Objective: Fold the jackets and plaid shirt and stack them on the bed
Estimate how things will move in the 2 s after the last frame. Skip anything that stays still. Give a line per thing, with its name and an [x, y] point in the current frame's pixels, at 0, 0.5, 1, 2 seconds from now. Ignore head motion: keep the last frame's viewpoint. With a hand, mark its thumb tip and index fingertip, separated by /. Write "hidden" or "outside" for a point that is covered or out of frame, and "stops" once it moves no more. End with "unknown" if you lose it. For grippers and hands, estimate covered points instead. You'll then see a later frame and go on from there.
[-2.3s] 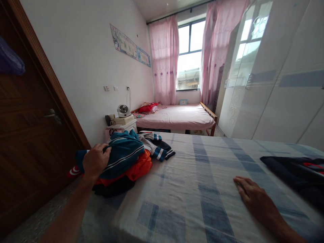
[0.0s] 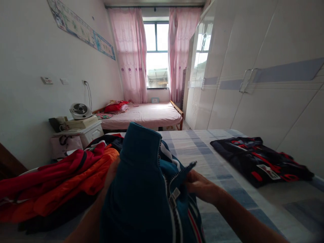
teal zip jacket with grey sleeves: [149, 192] [227, 201] [182, 169] [171, 178]
right hand: [184, 180]/[173, 179] outside/[301, 151] unknown

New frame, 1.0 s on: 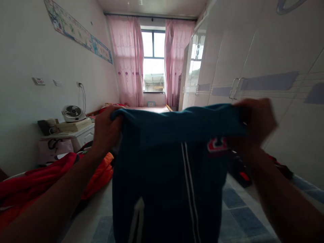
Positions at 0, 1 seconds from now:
teal zip jacket with grey sleeves: [175, 169] [165, 180]

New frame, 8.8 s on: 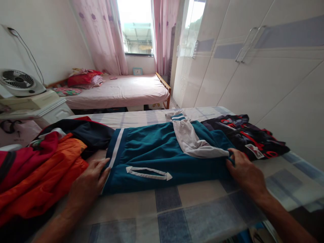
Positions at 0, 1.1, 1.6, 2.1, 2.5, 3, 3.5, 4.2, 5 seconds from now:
teal zip jacket with grey sleeves: [165, 155] [167, 157] [170, 155] [165, 157] [166, 155] [173, 158] [166, 159] [168, 159] [164, 157]
left hand: [108, 165]/[109, 155] [182, 116]/[179, 114] [160, 79]/[166, 91] unknown
right hand: [230, 156]/[231, 148] [211, 169]/[205, 155] [211, 167]/[205, 155] [211, 163]/[207, 152] [209, 145]/[207, 144] [205, 164]/[199, 158] [198, 145]/[195, 142] [198, 147]/[195, 144] [190, 116]/[190, 116]

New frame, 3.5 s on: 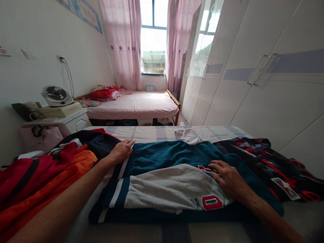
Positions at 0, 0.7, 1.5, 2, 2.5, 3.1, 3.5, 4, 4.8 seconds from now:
left hand: [132, 148]/[136, 143] [131, 142]/[132, 141] [139, 143]/[139, 140] [124, 165]/[136, 163] [140, 162]/[142, 151] [152, 165]/[152, 154] [194, 165]/[191, 156] [183, 169]/[184, 162] [166, 172]/[172, 170]
right hand: [211, 170]/[208, 166] [211, 173]/[207, 169] [202, 135]/[201, 136] [226, 169]/[221, 165] [221, 151]/[222, 158] [230, 170]/[220, 165] [228, 175]/[216, 164] [225, 172]/[218, 169] [229, 170]/[218, 162]

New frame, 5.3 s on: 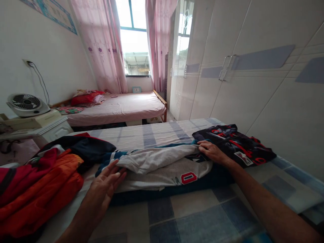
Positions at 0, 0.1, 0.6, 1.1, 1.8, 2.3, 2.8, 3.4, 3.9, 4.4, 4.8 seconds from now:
teal zip jacket with grey sleeves: [162, 170] [161, 171] [161, 171] [161, 170] [163, 170] [166, 172] [151, 176] [126, 178] [129, 174] [144, 169] [146, 182]
left hand: [121, 171]/[118, 158] [125, 176]/[121, 161] [129, 176]/[123, 162] [122, 176]/[121, 164] [131, 175]/[132, 161] [155, 185]/[154, 168] [169, 174]/[166, 166] outside/[142, 219] [106, 193]/[110, 190] unknown
right hand: [199, 147]/[197, 151] [198, 147]/[196, 149] [196, 145]/[193, 146] [194, 141]/[193, 140] [217, 150]/[224, 147] [225, 164]/[231, 164] [212, 141]/[217, 139] [97, 167]/[99, 161] [144, 145]/[146, 148] [174, 160]/[173, 162] [167, 155]/[166, 144]

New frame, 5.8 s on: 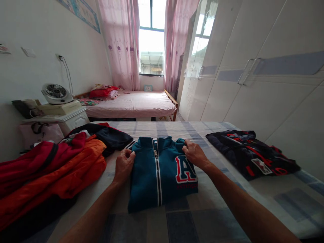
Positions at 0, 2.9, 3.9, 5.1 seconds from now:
teal zip jacket with grey sleeves: [161, 172] [243, 147] [218, 139] [218, 139]
red jacket with striped cuffs: [43, 159] [43, 159] [43, 159] [3, 142]
left hand: [135, 152]/[133, 155] [139, 155]/[138, 153] [139, 159]/[142, 153] outside
right hand: [183, 147]/[183, 148] [270, 149]/[283, 147] [193, 153]/[191, 150] [193, 154]/[190, 150]

